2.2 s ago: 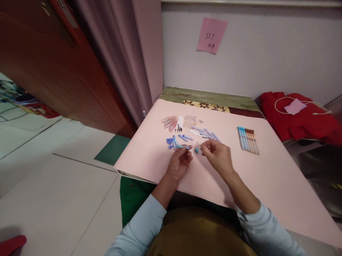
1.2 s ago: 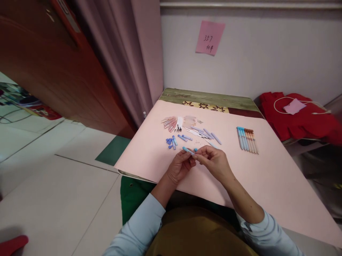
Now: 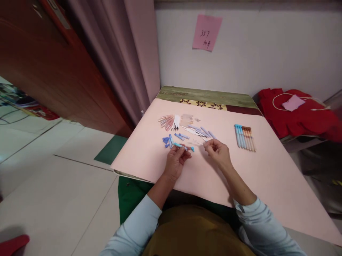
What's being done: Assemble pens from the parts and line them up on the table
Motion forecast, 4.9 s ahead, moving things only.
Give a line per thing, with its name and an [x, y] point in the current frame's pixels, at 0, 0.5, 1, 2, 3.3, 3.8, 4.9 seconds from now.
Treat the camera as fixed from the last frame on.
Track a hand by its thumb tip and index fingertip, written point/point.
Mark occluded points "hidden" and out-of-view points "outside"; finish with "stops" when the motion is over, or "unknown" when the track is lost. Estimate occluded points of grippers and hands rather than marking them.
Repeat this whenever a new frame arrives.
thin white pen refill: [202, 144] [200, 148] [192, 149] [194, 153] hidden hidden hidden
left hand: [185, 147]/[183, 147] [183, 146]/[183, 145] [185, 147]/[184, 146] [187, 149]/[187, 147] [179, 145]/[180, 145] [178, 144]/[179, 144] [182, 146]/[183, 148]
right hand: [204, 145]/[205, 148] [204, 150]/[205, 152] [197, 150]/[196, 150] [195, 150]/[194, 154] [202, 142]/[202, 144] [199, 137]/[196, 137] [189, 149]/[184, 148]

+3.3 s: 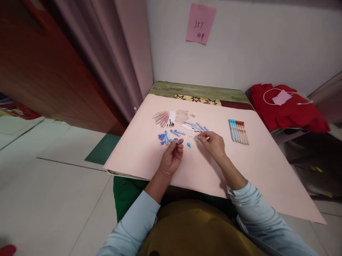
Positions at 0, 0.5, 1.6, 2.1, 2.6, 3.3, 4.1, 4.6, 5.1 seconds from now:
light blue pen body with turquoise end: [174, 142] [172, 140] [177, 143] [174, 144] [174, 142] [175, 141] [178, 143] [179, 143] [181, 145]
pale blue lower pen barrel: [207, 137] [207, 137] [207, 137] [207, 137] [207, 137] [213, 138] [195, 151] [191, 155] [195, 157]
left hand: [176, 142]/[176, 141] [175, 140]/[175, 140] [179, 142]/[179, 144] [177, 143]/[178, 143] [176, 141]/[177, 143] [178, 141]/[179, 141] [183, 144]/[183, 144] [184, 145]/[184, 145] [186, 146]/[187, 147]
right hand: [198, 138]/[199, 139] [195, 133]/[192, 133] [186, 145]/[181, 144] [197, 137]/[193, 138] [189, 146]/[189, 141] [214, 142]/[213, 141] [200, 155]/[199, 152] [197, 154]/[197, 158] [199, 155]/[198, 163]

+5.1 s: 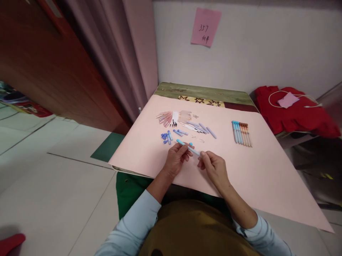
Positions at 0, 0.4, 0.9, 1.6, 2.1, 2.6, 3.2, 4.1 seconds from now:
light blue pen body with turquoise end: [183, 144] [185, 144] [188, 149] [208, 145] [206, 146] [202, 150] [207, 145] [206, 134]
pale blue lower pen barrel: [195, 152] [198, 155] [199, 168] [215, 155] [219, 155] [216, 158] [220, 155] [213, 144]
small turquoise pen cap: [191, 144] [191, 144] [191, 144] [191, 143] [192, 140] [193, 142] [195, 138] [198, 131]
left hand: [188, 145]/[188, 146] [191, 146]/[192, 148] [192, 153]/[192, 155] [191, 145]/[194, 143] [195, 140]/[193, 139] [194, 141]/[194, 140] [196, 138]/[194, 137] [200, 129]/[198, 129]
right hand: [200, 154]/[199, 162] [197, 157]/[200, 160] [199, 162]/[195, 173] [214, 156]/[210, 155] [215, 155]/[211, 152] [213, 158]/[209, 154] [215, 155]/[212, 153] [211, 148]/[208, 148]

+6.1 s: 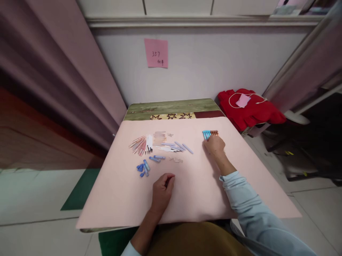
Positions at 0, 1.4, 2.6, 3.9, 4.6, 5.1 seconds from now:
lavender lower pen barrel: hidden [183, 152] [187, 153] [186, 145] [174, 158] [162, 159]
left hand: [174, 179]/[175, 179] [151, 180]/[137, 166] [144, 178]/[141, 168] [167, 168]/[166, 168] [177, 160]/[177, 158] [160, 158]/[164, 157]
right hand: [207, 141]/[210, 142] [189, 150]/[190, 151] [190, 149]/[191, 150] [188, 150]/[187, 146] [178, 165]/[179, 162] [180, 163]/[180, 159]

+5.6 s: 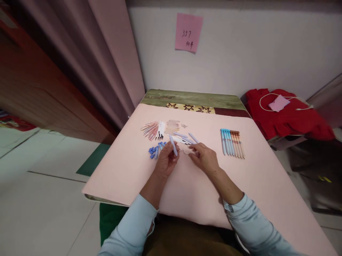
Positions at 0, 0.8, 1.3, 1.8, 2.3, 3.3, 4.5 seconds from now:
lavender lower pen barrel: [173, 145] [186, 153] [184, 160] [187, 166] stops
blue upper pen barrel: hidden hidden hidden hidden [161, 149] [174, 151] [176, 150]
thin white pen refill: hidden hidden [187, 144] [189, 145] [189, 147] [185, 152] [185, 152]
left hand: [173, 144]/[175, 144] [190, 157]/[187, 148] [187, 159]/[186, 155] [165, 156]/[157, 143] [163, 156]/[159, 146] [183, 156]/[169, 147] [178, 151]/[176, 149]
right hand: [192, 154]/[190, 151] [190, 155]/[187, 153] [194, 149]/[194, 149] [197, 146]/[198, 144] [196, 146]/[196, 144] [189, 153]/[191, 153] [187, 155]/[191, 155]

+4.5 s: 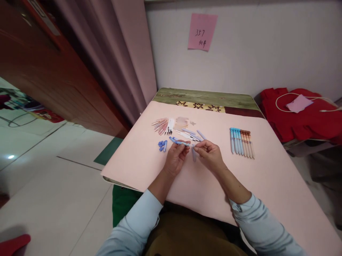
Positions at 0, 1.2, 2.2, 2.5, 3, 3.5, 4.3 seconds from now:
blue upper pen barrel: [184, 144] [188, 148] [190, 148] [178, 143] [182, 146] [185, 148] [188, 149]
left hand: [185, 144]/[184, 143] [191, 149]/[189, 148] [188, 147]/[190, 145] [176, 142]/[179, 143] [181, 143]/[182, 145] [186, 148]/[188, 147] [182, 145]/[186, 145]
right hand: [194, 148]/[197, 149] [192, 152]/[194, 149] [195, 151]/[196, 149] [206, 143]/[205, 143] [200, 149]/[199, 149] [199, 146]/[199, 146] [195, 153]/[196, 152]

